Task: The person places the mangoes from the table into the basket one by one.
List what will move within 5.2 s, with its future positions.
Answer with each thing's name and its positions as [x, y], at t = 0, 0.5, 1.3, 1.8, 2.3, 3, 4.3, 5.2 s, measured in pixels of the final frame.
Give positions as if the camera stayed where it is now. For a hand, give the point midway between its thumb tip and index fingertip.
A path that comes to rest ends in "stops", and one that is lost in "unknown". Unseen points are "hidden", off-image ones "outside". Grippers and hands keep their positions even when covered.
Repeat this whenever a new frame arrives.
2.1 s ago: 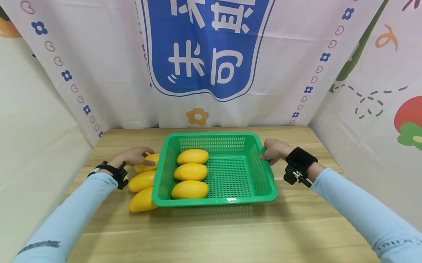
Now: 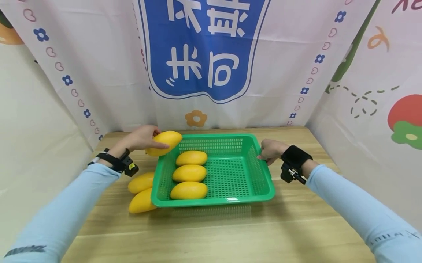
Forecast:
yellow mango: [164, 142] [186, 142] [217, 145] [226, 152] [229, 157] [227, 159] stops
left hand: [160, 143] [181, 145] [212, 147] [223, 153] [225, 159] [223, 160] [166, 139] [145, 174]

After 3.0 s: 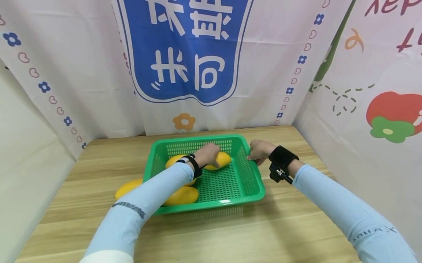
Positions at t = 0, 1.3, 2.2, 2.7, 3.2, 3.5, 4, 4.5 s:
yellow mango: [130, 189] [130, 189] [130, 189] [129, 192] [129, 189] [128, 185] [124, 178] [128, 169]
left hand: [212, 162] [153, 144] [132, 181] [132, 184] [131, 182] [127, 179] [123, 174] [125, 165]

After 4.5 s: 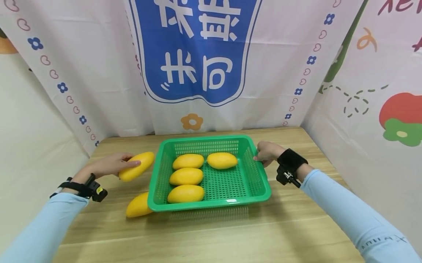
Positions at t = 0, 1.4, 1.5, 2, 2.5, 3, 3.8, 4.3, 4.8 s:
yellow mango: [137, 167] [186, 160] [190, 160] [205, 162] [217, 167] [219, 171] [221, 174] stops
left hand: [135, 162] [185, 160] [187, 161] [202, 163] [214, 168] [217, 172] [217, 177] [217, 176] [214, 169]

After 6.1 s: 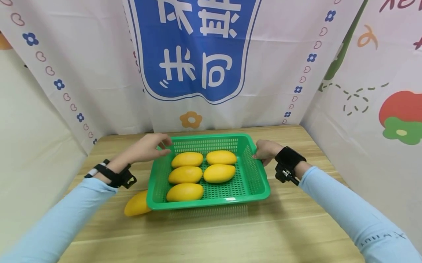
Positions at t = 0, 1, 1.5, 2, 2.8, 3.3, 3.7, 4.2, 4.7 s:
yellow mango: [138, 205] [138, 205] [138, 205] [142, 206] [133, 196] [132, 170] [149, 164] [174, 159] [194, 158]
left hand: [165, 149] [144, 174] unknown

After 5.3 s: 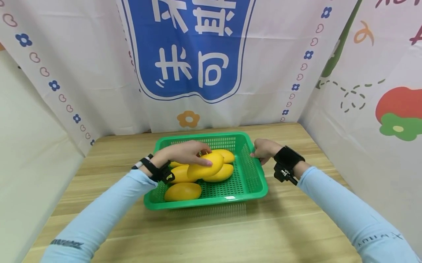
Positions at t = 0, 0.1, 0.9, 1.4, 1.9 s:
yellow mango: [206, 166] [208, 167] [222, 181] [220, 188] [219, 189]
left hand: [206, 159] [208, 161] [224, 177] [220, 187] [218, 187]

